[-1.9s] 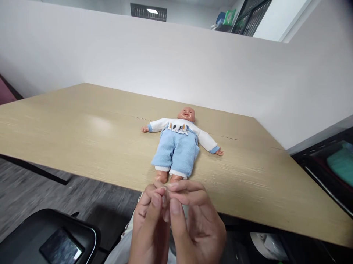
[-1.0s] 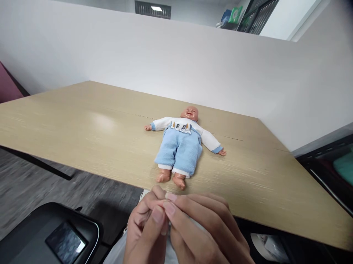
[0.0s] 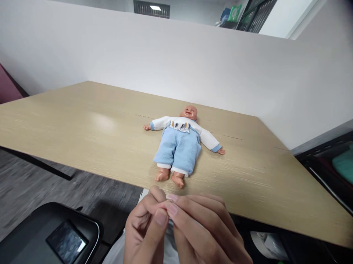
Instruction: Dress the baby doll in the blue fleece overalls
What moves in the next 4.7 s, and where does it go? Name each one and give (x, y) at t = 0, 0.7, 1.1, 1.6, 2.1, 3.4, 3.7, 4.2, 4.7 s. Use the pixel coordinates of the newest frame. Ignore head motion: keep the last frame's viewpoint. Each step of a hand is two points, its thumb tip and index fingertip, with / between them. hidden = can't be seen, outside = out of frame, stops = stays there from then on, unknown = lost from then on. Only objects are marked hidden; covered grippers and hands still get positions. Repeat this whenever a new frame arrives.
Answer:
left hand: (162, 209)/(170, 223) (167, 204)/(169, 218) (166, 207)/(170, 218) (168, 211)/(171, 226) (165, 206)/(169, 219) (178, 192)/(177, 207) (176, 191)/(177, 205) (165, 193)/(168, 201) (179, 204)/(179, 200)
right hand: (177, 205)/(172, 210) (177, 203)/(170, 204) (177, 207)/(172, 209) (183, 210)/(174, 212) (182, 206)/(174, 207) (178, 189)/(176, 191) (184, 186)/(178, 187) (177, 190)/(174, 184) (176, 200)/(178, 184)

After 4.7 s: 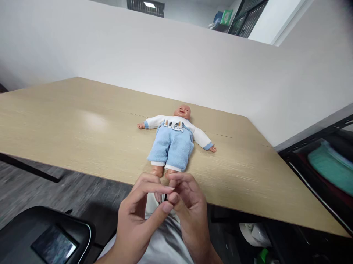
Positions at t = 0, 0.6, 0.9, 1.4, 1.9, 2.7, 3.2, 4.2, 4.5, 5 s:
left hand: (172, 198)/(172, 194) (171, 260)/(167, 240) (159, 235)/(153, 234) (144, 182)/(143, 196) (151, 184)/(153, 197) (153, 201)/(152, 223) (156, 210)/(156, 229) (157, 217)/(158, 232) (158, 220)/(162, 234) (159, 219)/(163, 235)
right hand: (169, 194)/(171, 179) (168, 243)/(173, 168) (161, 250)/(170, 172) (169, 185)/(168, 180) (172, 200)/(164, 203) (171, 205)/(161, 207) (175, 212)/(162, 216) (174, 216)/(164, 221) (175, 215)/(167, 223) (174, 219)/(166, 226)

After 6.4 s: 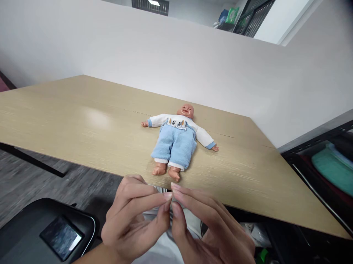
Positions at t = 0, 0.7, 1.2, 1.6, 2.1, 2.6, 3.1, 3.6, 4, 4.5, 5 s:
left hand: (165, 195)/(167, 199) (166, 194)/(168, 199) (165, 192)/(170, 196) (167, 194)/(172, 199) (170, 185)/(170, 195) (171, 187)/(171, 197) (173, 190)/(172, 199) (172, 190)/(171, 201) (168, 190)/(168, 202) (168, 187)/(169, 196) (172, 188)/(173, 188)
right hand: (183, 199)/(176, 199) (182, 196)/(175, 195) (184, 193)/(175, 194) (181, 193)/(177, 193) (176, 192)/(176, 187) (179, 196)/(179, 194) (181, 196)/(180, 195) (178, 196)/(177, 192) (178, 194)/(173, 196) (177, 194)/(176, 194) (174, 195)/(171, 194)

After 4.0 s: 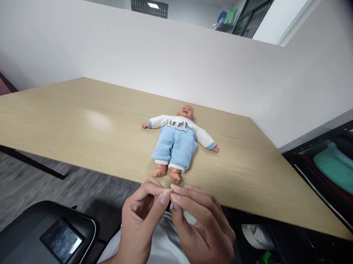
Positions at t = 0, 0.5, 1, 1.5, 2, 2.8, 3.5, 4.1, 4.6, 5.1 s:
left hand: (169, 191)/(169, 204) (168, 189)/(170, 198) (172, 190)/(174, 189) (170, 182)/(170, 190) (161, 174)/(162, 189) (166, 195)/(174, 194) (168, 196)/(175, 195) (162, 186)/(164, 190) (160, 174)/(161, 183) (158, 172)/(157, 185)
right hand: (178, 196)/(174, 198) (177, 196)/(177, 196) (174, 197)/(172, 196) (171, 196)/(170, 198) (176, 191)/(171, 187) (176, 199)/(174, 197) (174, 201)/(175, 203) (173, 197)/(172, 195) (174, 191)/(168, 190) (175, 191)/(168, 193)

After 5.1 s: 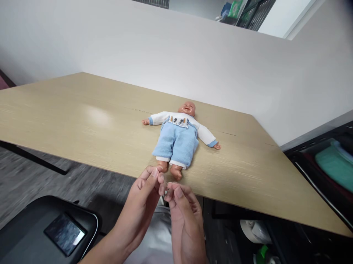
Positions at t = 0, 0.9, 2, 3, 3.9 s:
left hand: (161, 169)/(160, 182) (120, 177)/(124, 179) (169, 120)/(161, 123) (164, 120)/(164, 118) (168, 110)/(166, 115)
right hand: (178, 188)/(170, 189) (180, 183)/(174, 186) (195, 117)/(195, 118) (174, 112)/(168, 107) (174, 110)/(174, 112)

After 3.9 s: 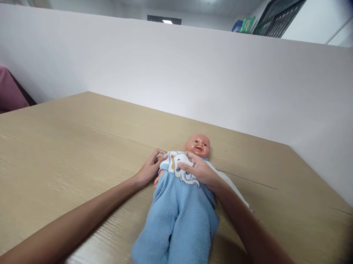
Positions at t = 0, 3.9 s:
right hand: (177, 162)/(177, 159) (187, 163)/(187, 161)

